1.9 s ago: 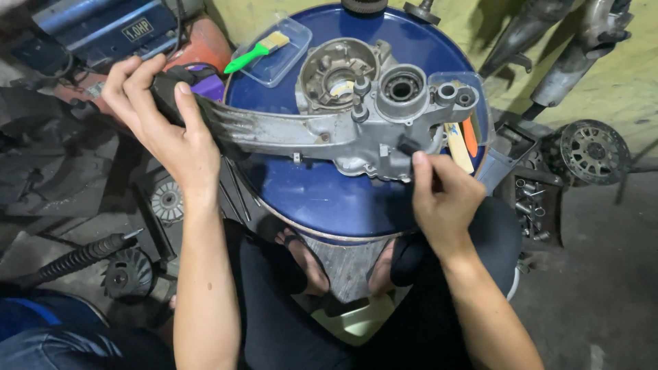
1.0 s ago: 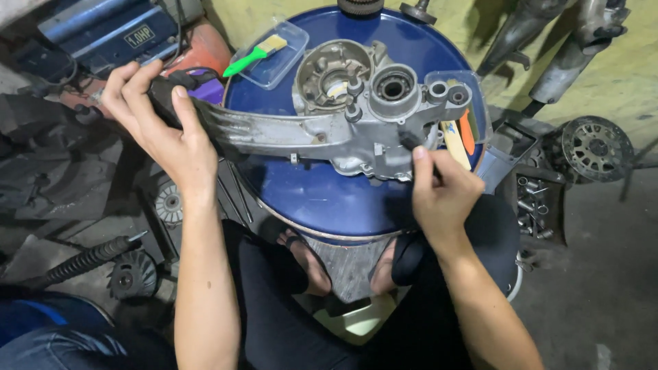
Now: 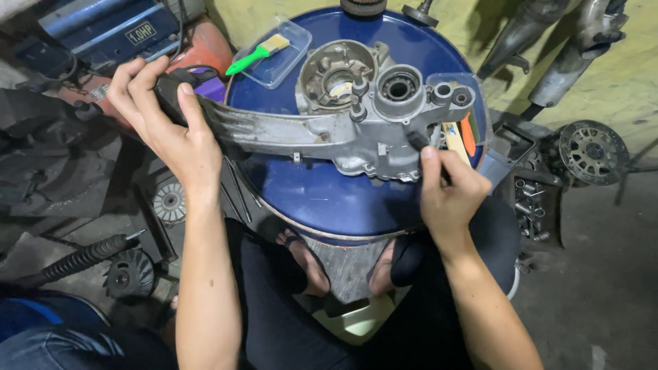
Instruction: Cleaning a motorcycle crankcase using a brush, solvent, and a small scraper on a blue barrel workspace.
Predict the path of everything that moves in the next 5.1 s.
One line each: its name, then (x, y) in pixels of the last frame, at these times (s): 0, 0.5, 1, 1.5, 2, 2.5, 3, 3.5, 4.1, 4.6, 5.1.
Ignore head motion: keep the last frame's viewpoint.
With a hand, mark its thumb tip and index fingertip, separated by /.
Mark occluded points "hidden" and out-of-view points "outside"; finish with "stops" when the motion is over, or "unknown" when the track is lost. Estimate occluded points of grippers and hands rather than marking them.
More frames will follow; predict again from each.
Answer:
small black wire brush: (428, 151) (397, 155) (436, 149) (396, 154) (450, 149) (411, 152) (438, 151) (424, 156) (439, 151) (432, 153) (441, 148)
right hand: (432, 148)/(429, 168) (399, 157)/(411, 190) (440, 144)/(431, 165) (399, 153)/(403, 181) (427, 143)/(450, 157) (387, 141)/(415, 162) (409, 144)/(436, 156) (396, 146)/(423, 163) (411, 141)/(438, 155) (406, 145)/(430, 160) (417, 137)/(443, 157)

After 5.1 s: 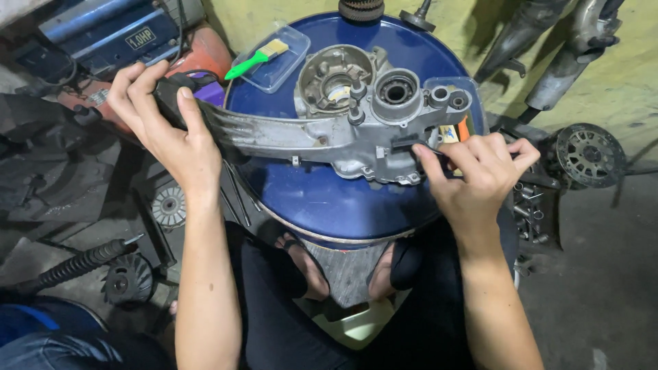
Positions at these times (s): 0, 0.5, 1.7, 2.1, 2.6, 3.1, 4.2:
small black wire brush: (438, 151) (412, 155) (435, 154) (455, 147) (412, 154) (440, 150) (400, 152)
right hand: (414, 140)/(440, 160) (385, 147)/(416, 166) (409, 148)/(436, 161) (432, 140)/(456, 156) (386, 144)/(412, 161) (413, 141)/(440, 158) (371, 147)/(403, 160)

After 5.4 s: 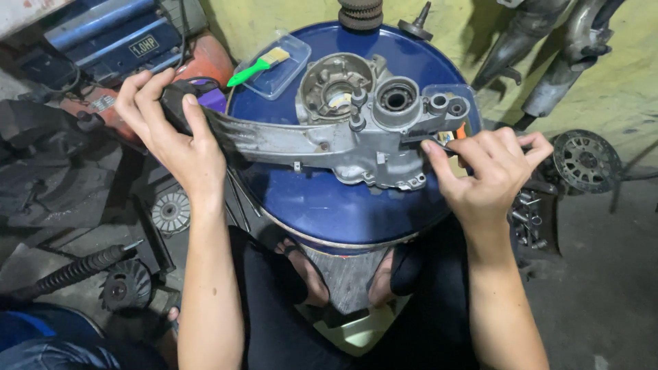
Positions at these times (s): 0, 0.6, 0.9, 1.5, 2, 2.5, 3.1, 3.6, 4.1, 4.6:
small black wire brush: (449, 147) (399, 155) (437, 155) (455, 141) (391, 153) (429, 154) (431, 152) (457, 140) (449, 137) (469, 138)
right hand: (423, 137)/(449, 162) (375, 143)/(404, 170) (412, 142)/(441, 163) (430, 133)/(453, 152) (368, 142)/(400, 168) (406, 138)/(435, 158) (408, 137)/(435, 158) (435, 131)/(457, 152) (425, 132)/(449, 148) (448, 130)/(464, 148)

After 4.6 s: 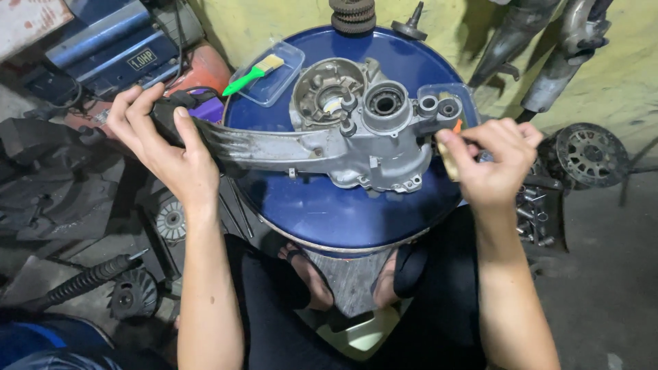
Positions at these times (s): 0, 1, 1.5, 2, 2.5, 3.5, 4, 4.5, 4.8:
small black wire brush: (460, 137) (446, 144) (414, 162) (433, 164) (426, 166) (421, 159) (405, 162) (433, 151) (407, 160)
right hand: (438, 130)/(455, 148) (425, 140)/(445, 161) (390, 159)/(417, 170) (409, 161)/(432, 176) (406, 160)/(429, 179) (399, 154)/(423, 166) (385, 156)/(407, 167) (409, 148)/(435, 158) (382, 152)/(409, 163)

